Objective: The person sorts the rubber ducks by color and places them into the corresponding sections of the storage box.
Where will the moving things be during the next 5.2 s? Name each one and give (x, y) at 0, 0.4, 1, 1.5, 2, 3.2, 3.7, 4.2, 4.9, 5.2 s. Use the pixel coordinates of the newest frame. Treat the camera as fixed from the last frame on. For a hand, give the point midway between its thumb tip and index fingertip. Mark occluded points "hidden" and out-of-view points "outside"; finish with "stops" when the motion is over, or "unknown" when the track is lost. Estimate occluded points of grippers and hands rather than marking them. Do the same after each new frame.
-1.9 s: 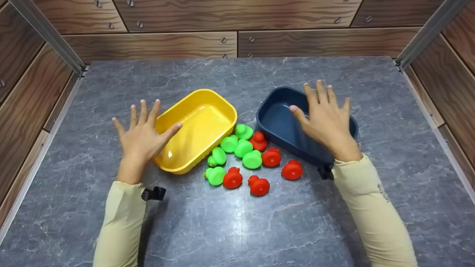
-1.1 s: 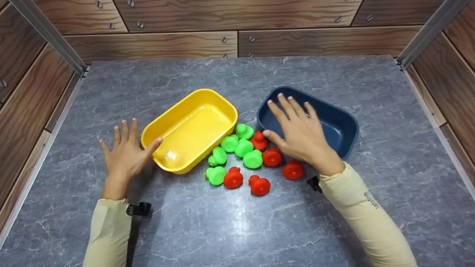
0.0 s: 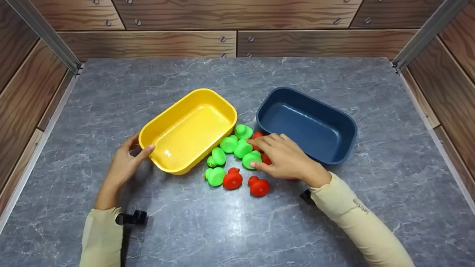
green rubber duck: (251, 159) (251, 159) (252, 161) (252, 162) (251, 161) (233, 140) (217, 127) (209, 127) (213, 129) (213, 117)
right hand: (255, 156) (256, 162) (259, 164) (259, 164) (258, 163) (243, 142) (228, 129) (219, 130) (222, 132) (235, 136)

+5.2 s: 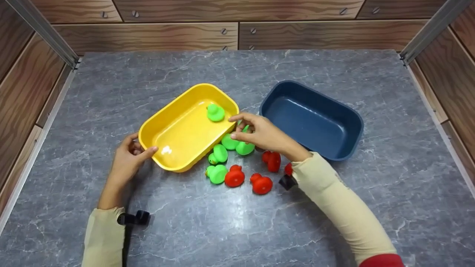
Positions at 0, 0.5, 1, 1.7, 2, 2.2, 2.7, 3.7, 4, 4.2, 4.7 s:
green rubber duck: (245, 148) (245, 148) (244, 146) (245, 147) (245, 147) (245, 148) (243, 148) (233, 141) (221, 140) (217, 137) (209, 131)
right hand: (237, 133) (246, 142) (249, 145) (251, 148) (252, 148) (253, 148) (252, 148) (242, 142) (233, 140) (228, 138) (220, 131)

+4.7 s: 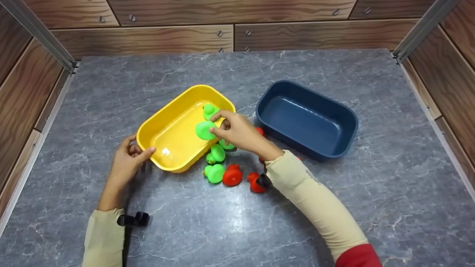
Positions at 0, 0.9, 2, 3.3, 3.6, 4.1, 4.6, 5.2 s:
green rubber duck: (215, 174) (215, 174) (215, 174) (214, 174) (214, 173) (216, 165) (217, 162) (213, 149)
right hand: (218, 131) (217, 140) (224, 165) (224, 172) (225, 170) (227, 163) (229, 160) (226, 147)

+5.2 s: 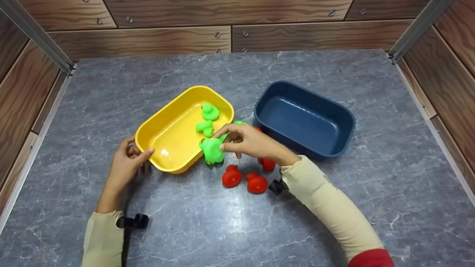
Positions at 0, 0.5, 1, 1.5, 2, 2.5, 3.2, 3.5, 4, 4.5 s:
green rubber duck: (212, 150) (210, 133) (206, 126) (202, 123) (200, 121) (198, 123) (156, 143) stops
right hand: (225, 148) (224, 133) (220, 128) (216, 126) (214, 125) (213, 127) (220, 130) (223, 134) (228, 148) (227, 156)

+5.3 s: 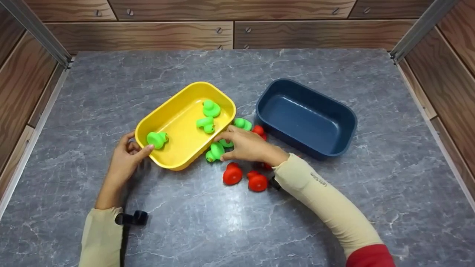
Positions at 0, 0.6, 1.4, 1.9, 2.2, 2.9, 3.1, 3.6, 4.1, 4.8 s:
green rubber duck: (215, 152) (216, 153) (216, 157) (218, 156) (219, 158) (217, 158) (215, 155) (210, 150) (199, 144) (194, 127)
right hand: (225, 154) (225, 156) (225, 160) (226, 159) (226, 160) (227, 160) (226, 157) (222, 152) (212, 145) (208, 128)

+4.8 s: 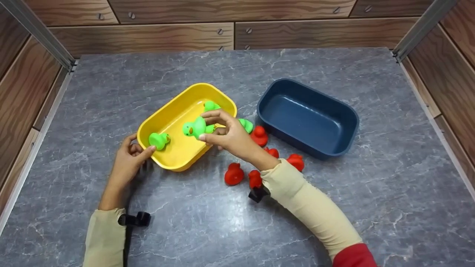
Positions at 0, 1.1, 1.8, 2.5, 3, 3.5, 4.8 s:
green rubber duck: (195, 128) (193, 121) (203, 137) stops
right hand: (210, 129) (205, 125) (205, 123) (211, 126) (227, 125) (240, 125) (241, 144)

